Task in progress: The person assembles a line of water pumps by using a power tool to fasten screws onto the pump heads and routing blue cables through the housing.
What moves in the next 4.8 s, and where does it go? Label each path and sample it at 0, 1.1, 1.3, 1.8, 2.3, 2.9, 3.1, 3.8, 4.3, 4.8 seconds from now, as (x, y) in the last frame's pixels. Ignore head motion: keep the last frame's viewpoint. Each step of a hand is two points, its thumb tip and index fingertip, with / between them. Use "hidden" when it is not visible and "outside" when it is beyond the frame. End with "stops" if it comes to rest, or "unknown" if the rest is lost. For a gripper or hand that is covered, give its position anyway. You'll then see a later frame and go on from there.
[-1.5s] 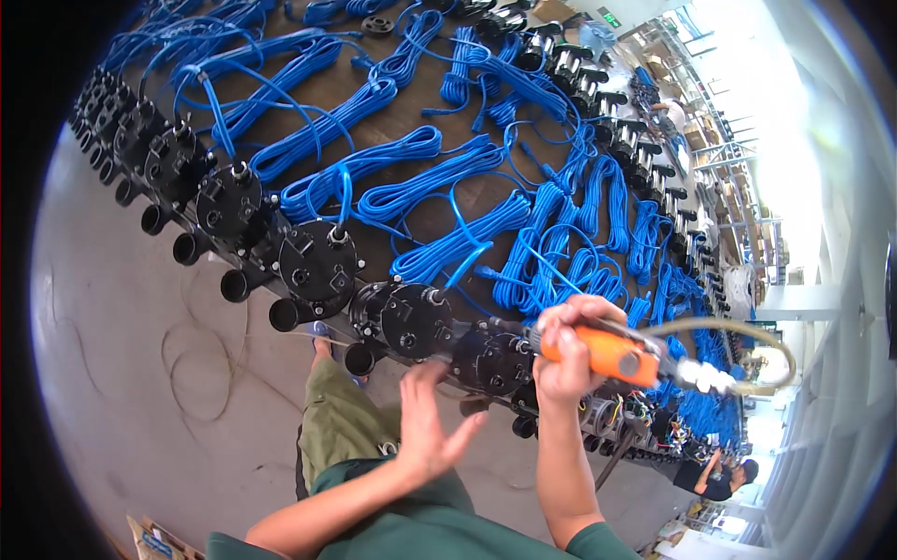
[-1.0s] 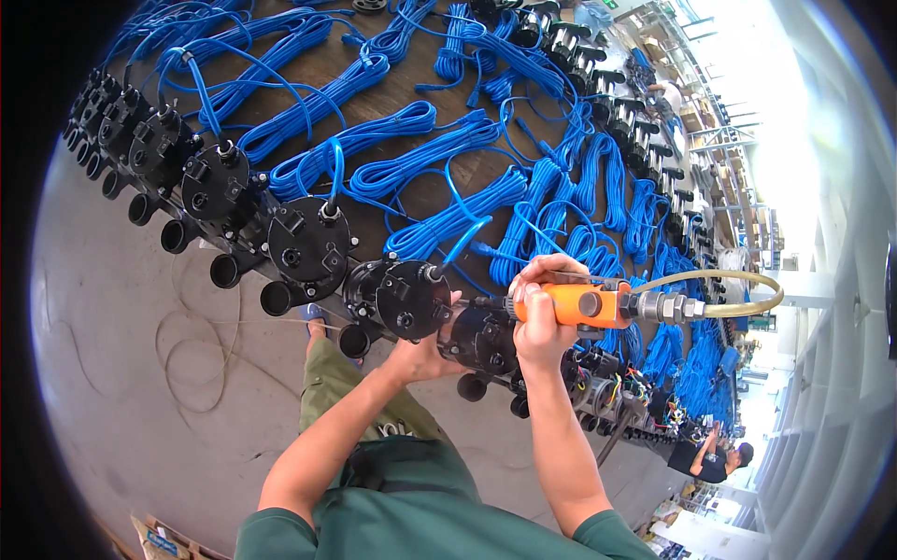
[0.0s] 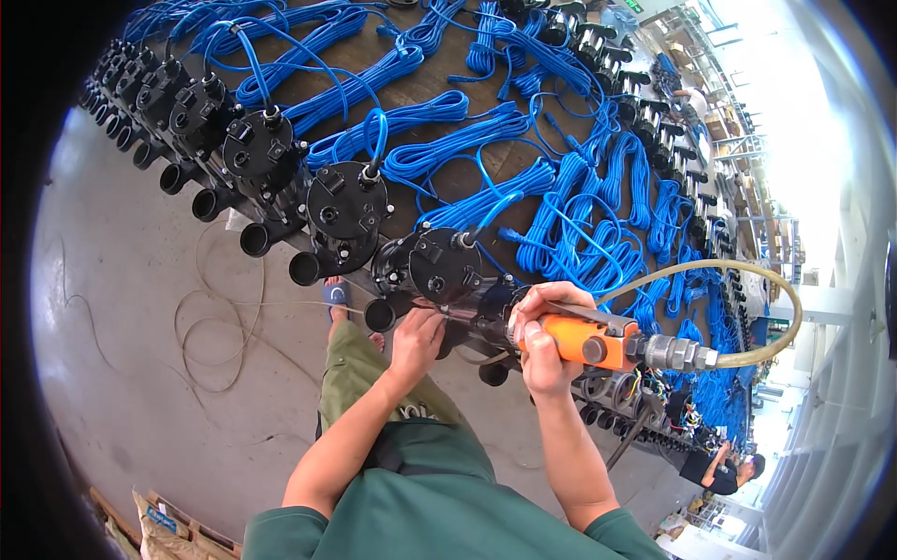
orange pneumatic screwdriver: (582, 340) (703, 442) (682, 412) (638, 345) (628, 345) (689, 351) (631, 302) (706, 378) (630, 349) (667, 402)
left hand: (442, 325)/(441, 318) (482, 275)/(489, 280) (478, 294)/(485, 307) (474, 306)/(479, 310) (466, 289)/(479, 299) (444, 290)/(450, 288) (443, 292)/(445, 285) (470, 290)/(474, 298) (483, 309)/(482, 313) (520, 336)/(514, 331)
right hand: (528, 324)/(545, 288) (681, 422)/(698, 422) (655, 386)/(667, 397) (606, 326)/(629, 328) (601, 325)/(619, 325) (656, 346)/(678, 335) (593, 284)/(619, 286) (684, 371)/(710, 368) (601, 331)/(625, 326) (636, 377)/(663, 349)

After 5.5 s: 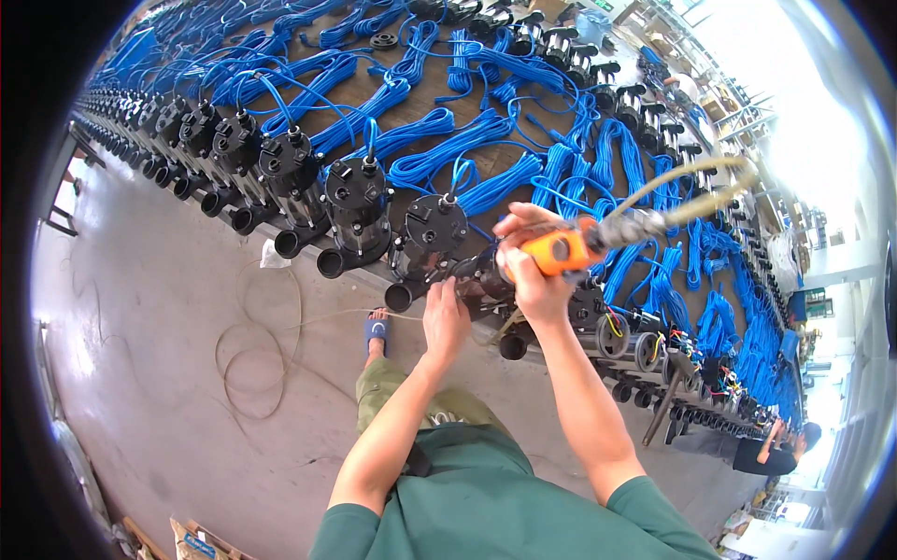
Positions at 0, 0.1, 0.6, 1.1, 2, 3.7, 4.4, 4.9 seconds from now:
orange pneumatic screwdriver: (554, 253) (584, 284) (631, 325) (556, 270) (575, 452) (588, 350) (576, 298) (560, 280)
left hand: (460, 302)/(451, 277) (479, 308)/(457, 270) (487, 304)/(453, 256) (480, 302)/(451, 273) (458, 344)/(449, 332) (473, 304)/(474, 291) (522, 338)/(518, 332) (484, 319)/(454, 271)
right hand: (510, 247)/(517, 210) (541, 277)/(554, 239) (596, 307)/(615, 269) (537, 274)/(543, 256) (566, 439)/(583, 423) (567, 325)/(575, 311) (539, 288)/(542, 273) (515, 265)/(521, 237)

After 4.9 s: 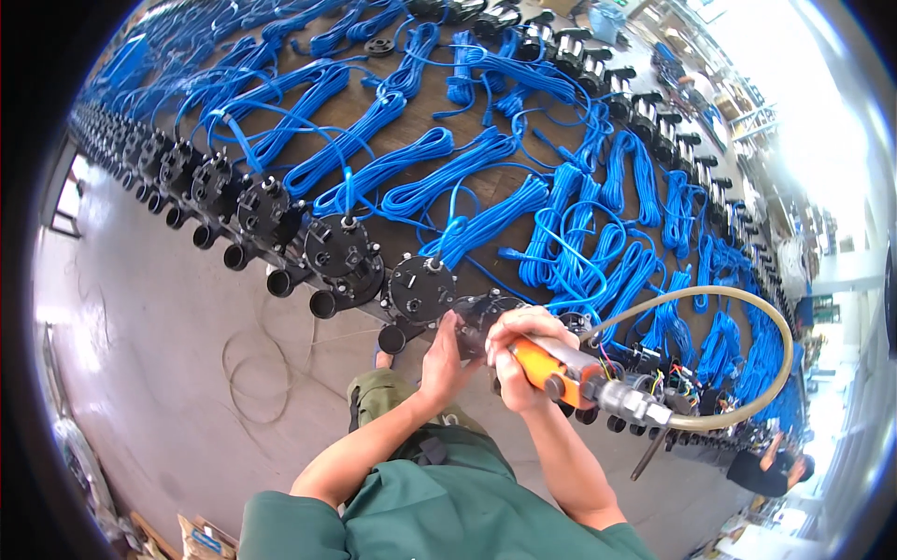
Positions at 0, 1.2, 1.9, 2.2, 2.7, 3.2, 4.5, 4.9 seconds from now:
orange pneumatic screwdriver: (547, 371) (560, 278) (574, 289) (581, 331) (540, 357) (654, 385) (703, 473) (689, 499)
left hand: (479, 358)/(449, 313) (490, 308)/(490, 296) (481, 318)/(496, 308) (478, 319)/(494, 305) (478, 317)/(491, 305) (471, 312)/(484, 302) (511, 315)/(491, 304) (460, 410)/(457, 398)
right hand: (501, 349)/(509, 324) (533, 275)/(550, 238) (538, 277)/(549, 246) (546, 320)/(564, 263) (499, 347)/(505, 315) (621, 369)/(653, 338) (682, 446)/(708, 434) (676, 485)/(694, 476)

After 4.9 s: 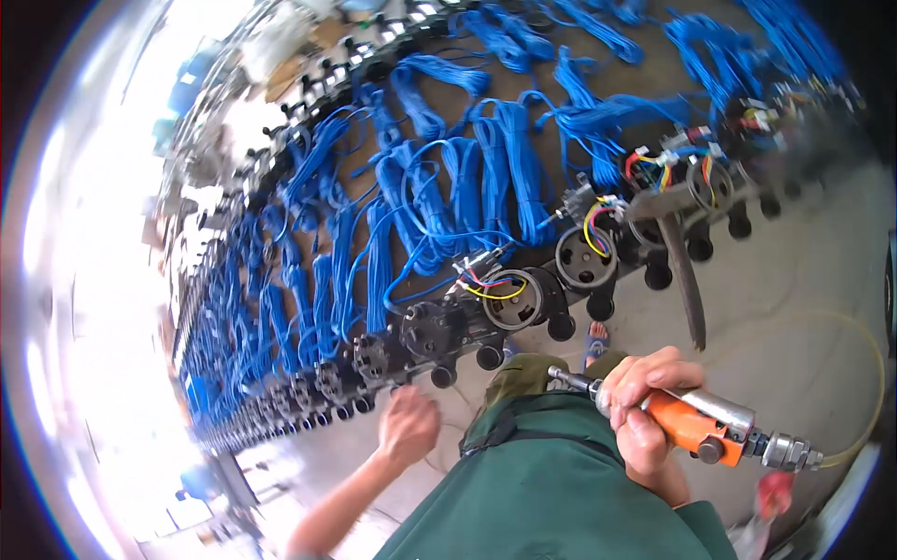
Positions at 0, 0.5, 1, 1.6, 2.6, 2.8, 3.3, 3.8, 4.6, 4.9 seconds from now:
orange pneumatic screwdriver: (684, 423) (695, 398) (681, 404) (437, 378) (409, 359) (479, 324) (499, 304) (472, 293) (432, 289) (405, 302)
black pump cap with loose wires and blue cable: (474, 273) (474, 273) (474, 273) (474, 273) (474, 273) (474, 273) (482, 257) (530, 204) (516, 236) (516, 236)
left hand: (435, 418)/(430, 409) (436, 332)/(442, 308) (434, 339)/(430, 327) (478, 337)/(472, 332) (381, 366)/(376, 362) (385, 298)/(378, 300) (477, 269)/(467, 278) (516, 235)/(518, 235) (479, 310)/(480, 305) (485, 308)/(487, 302)
right hand: (630, 409)/(658, 377) (653, 405)/(651, 355) (634, 411)/(638, 362) (427, 385)/(401, 352) (393, 352)/(352, 331) (449, 315)/(443, 268) (480, 299)/(500, 271) (461, 298)/(482, 258) (428, 287)/(436, 254) (406, 293)/(408, 272)

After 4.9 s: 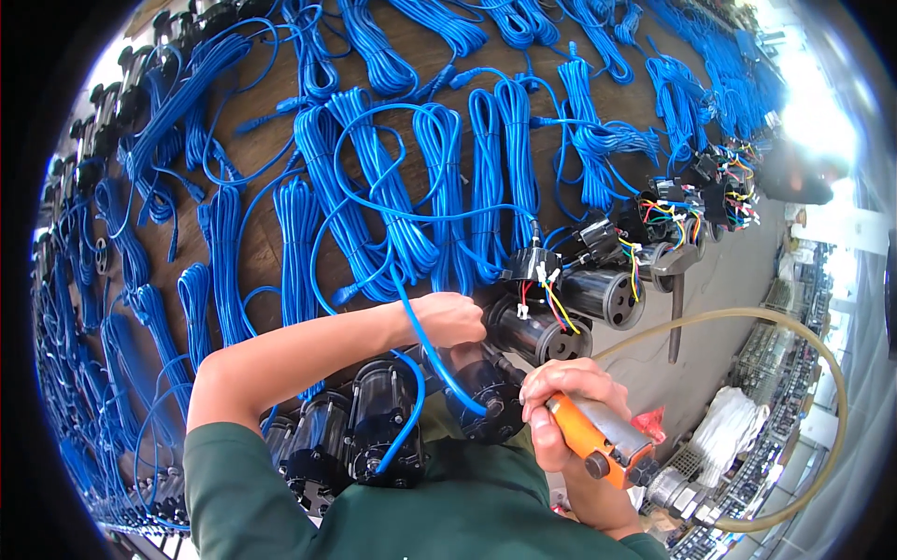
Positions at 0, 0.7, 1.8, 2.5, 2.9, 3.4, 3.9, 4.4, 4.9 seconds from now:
orange pneumatic screwdriver: (586, 434) (611, 551) (660, 508) (621, 455) (595, 465) (573, 503) (502, 434) (530, 478) (587, 434)
left hand: (463, 341)/(464, 334) (425, 353)/(430, 346) (483, 414)/(496, 405) (488, 354)/(493, 349) (499, 380)/(468, 382) (503, 361)/(423, 361) (507, 361)/(424, 355) (498, 360)/(431, 362) (488, 361)/(418, 363)
right hand: (539, 408)/(554, 385) (557, 529)/(602, 508) (619, 497)/(645, 484) (587, 450)/(579, 430) (559, 461)/(546, 448) (521, 490)/(503, 488) (452, 431)/(435, 422) (483, 473)/(465, 474) (542, 452)/(531, 446)

